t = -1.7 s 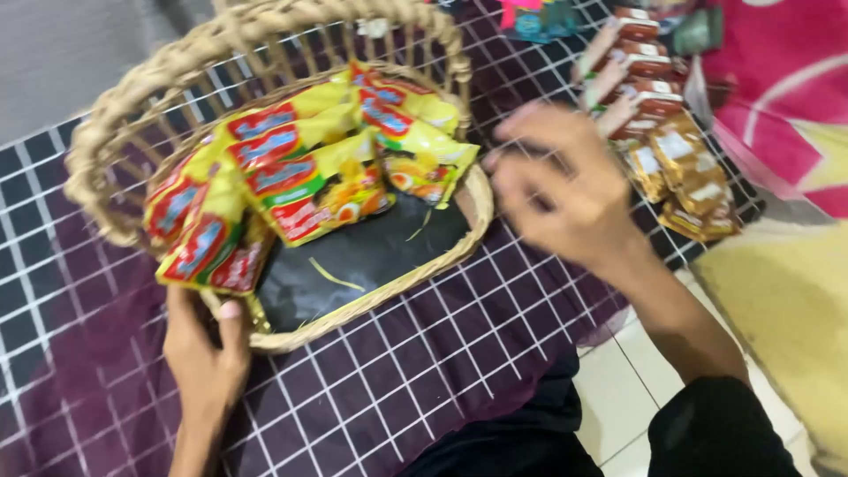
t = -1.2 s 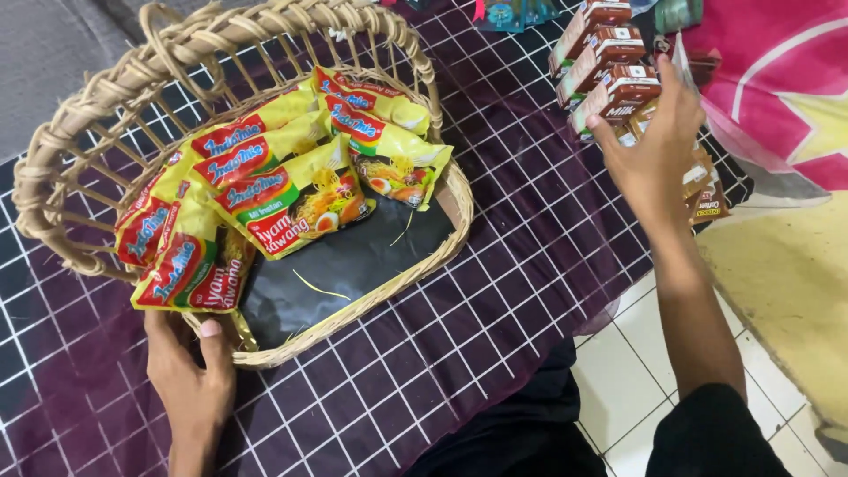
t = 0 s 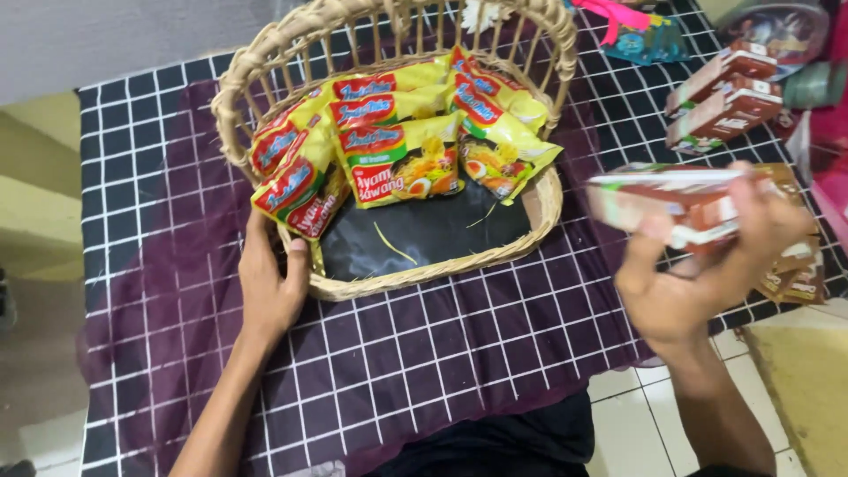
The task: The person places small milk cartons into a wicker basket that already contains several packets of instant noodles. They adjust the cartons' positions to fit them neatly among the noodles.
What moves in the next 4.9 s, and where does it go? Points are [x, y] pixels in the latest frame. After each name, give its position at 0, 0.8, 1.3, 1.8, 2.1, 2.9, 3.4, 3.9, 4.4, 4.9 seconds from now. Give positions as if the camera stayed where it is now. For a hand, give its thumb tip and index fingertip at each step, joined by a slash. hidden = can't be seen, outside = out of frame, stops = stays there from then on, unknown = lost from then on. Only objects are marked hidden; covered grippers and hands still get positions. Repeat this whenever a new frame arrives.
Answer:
small brown chocolate milk carton: [666, 208] [330, 232] [341, 222] [341, 224] stops
left hand: [296, 240]/[271, 194] [299, 240]/[262, 188] [261, 264]/[257, 252] [321, 281]/[316, 235] [312, 272]/[313, 231] [314, 268]/[319, 239] [299, 261]/[310, 232] [320, 257]/[294, 215] [331, 265]/[317, 245] [316, 253]/[319, 256]
right hand: [663, 213]/[734, 182] [331, 252]/[314, 207] [335, 259]/[323, 192] [334, 244]/[342, 184] [335, 246]/[348, 179] [342, 246]/[369, 183] [365, 194]/[367, 187] [361, 191]/[365, 209] [370, 180]/[379, 191] [373, 185]/[380, 190]

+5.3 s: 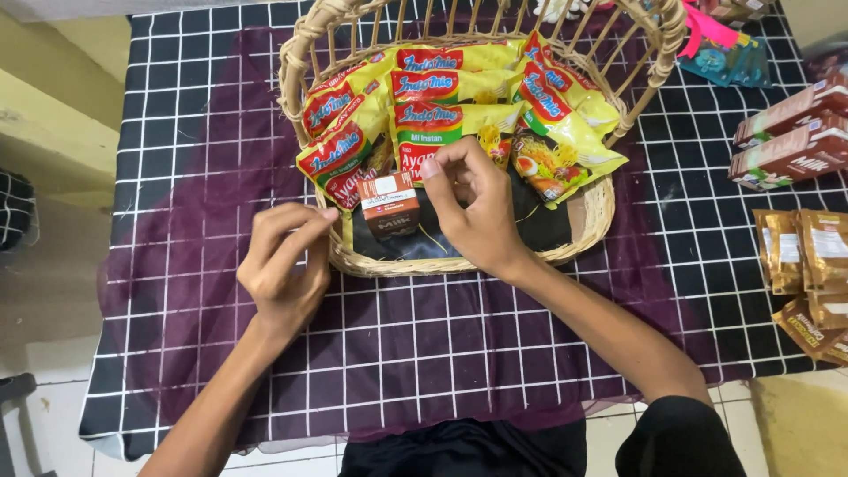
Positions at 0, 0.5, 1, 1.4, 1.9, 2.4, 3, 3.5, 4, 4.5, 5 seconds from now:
left hand: [323, 213]/[335, 215] [262, 187]/[272, 188] [228, 176]/[231, 163] [253, 171]/[234, 157] [237, 175]/[205, 147] [247, 173]/[244, 179] [317, 257]/[306, 220] [361, 272]/[364, 225] [378, 279]/[386, 221] [383, 271]/[394, 223] [381, 265]/[391, 220]
right hand: [430, 168]/[433, 173] [374, 253]/[389, 167] [385, 229]/[392, 160] [370, 252]/[395, 179] [382, 235]/[389, 157] [384, 235]/[384, 158] [380, 232]/[388, 152] [376, 225]/[399, 144] [376, 227]/[381, 151] [383, 219]/[384, 159] [382, 223]/[387, 158]

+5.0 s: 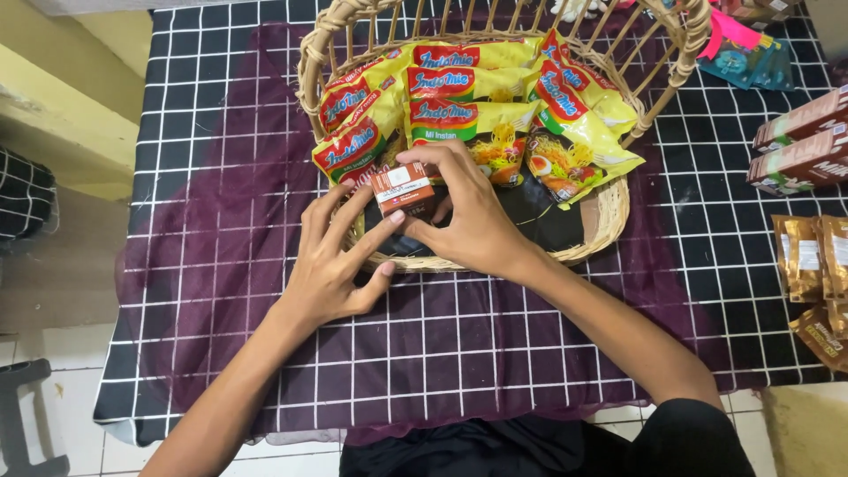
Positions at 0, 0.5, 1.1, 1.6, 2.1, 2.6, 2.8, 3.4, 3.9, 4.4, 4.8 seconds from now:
left hand: [393, 261]/[404, 217] [391, 261]/[397, 214] [392, 259]/[386, 208] [385, 253]/[369, 197] [387, 254]/[373, 201] [386, 253]/[376, 204] [387, 256]/[377, 207] [387, 256]/[377, 208] [384, 254]/[375, 202] [385, 254]/[377, 194] [385, 256]/[376, 195]
right hand: [395, 219]/[402, 154] [397, 224]/[417, 153] [394, 220]/[420, 146] [395, 220]/[430, 171] [394, 218]/[435, 188] [402, 211]/[436, 191] [402, 211]/[439, 192] [401, 210]/[441, 195] [403, 208]/[441, 197] [403, 196]/[432, 177] [406, 197]/[433, 184]

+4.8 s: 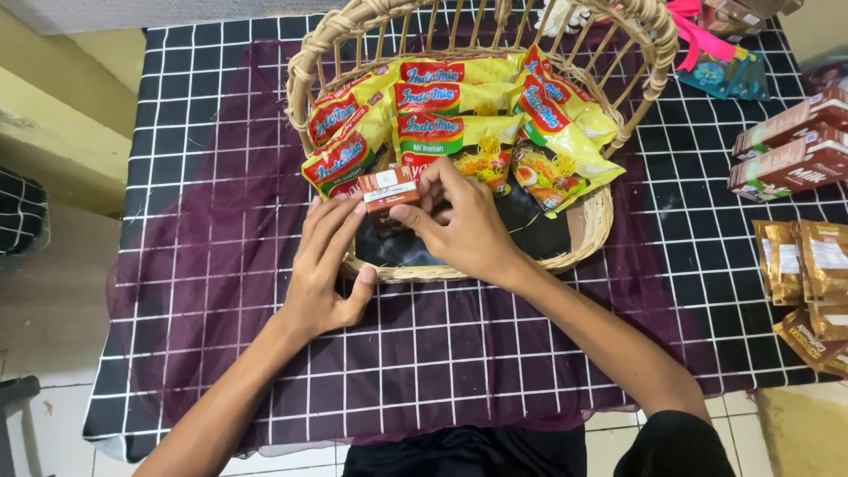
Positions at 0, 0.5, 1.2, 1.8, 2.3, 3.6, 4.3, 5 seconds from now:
left hand: [376, 266]/[366, 207] [371, 265]/[369, 215] [372, 267]/[366, 223] [373, 269]/[365, 222] [373, 263]/[360, 210] [378, 264]/[380, 224] [381, 261]/[390, 226] [372, 260]/[356, 221]
right hand: [396, 209]/[422, 196] [390, 204]/[415, 187] [384, 222]/[413, 174] [391, 230]/[417, 193] [386, 217]/[410, 163] [398, 217]/[408, 196] [401, 214]/[409, 187] [400, 222]/[405, 181]

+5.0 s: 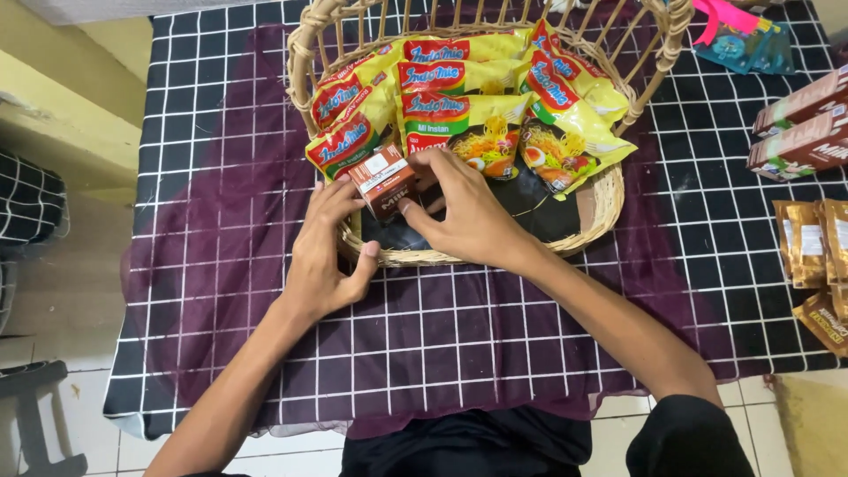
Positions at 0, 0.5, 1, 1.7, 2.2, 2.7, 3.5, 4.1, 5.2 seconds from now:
right hand: [404, 205]/[409, 163] [408, 204]/[411, 164] [408, 207]/[415, 165] [403, 215]/[403, 165] [406, 214]/[425, 161] [404, 218]/[426, 178] [405, 215]/[428, 184] [406, 216]/[429, 180] [400, 213]/[419, 171]

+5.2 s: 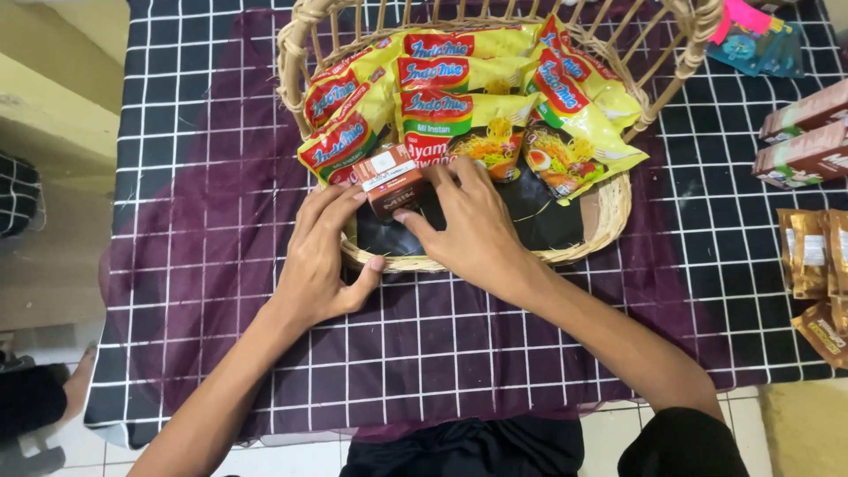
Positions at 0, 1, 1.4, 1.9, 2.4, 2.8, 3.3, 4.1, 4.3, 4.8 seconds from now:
left hand: [381, 255]/[362, 195] [384, 255]/[365, 193] [381, 254]/[365, 193] [384, 253]/[366, 193] [385, 253]/[366, 191] [383, 253]/[370, 194] [379, 252]/[366, 193] [374, 253]/[371, 207] [375, 253]/[371, 208] [380, 253]/[378, 224]
right hand: [399, 218]/[419, 173] [406, 217]/[434, 178] [406, 217]/[433, 175] [402, 218]/[439, 192] [401, 216]/[443, 203] [407, 222]/[420, 172] [399, 222]/[416, 165] [410, 223]/[418, 174] [410, 226]/[417, 174] [414, 227]/[426, 191]

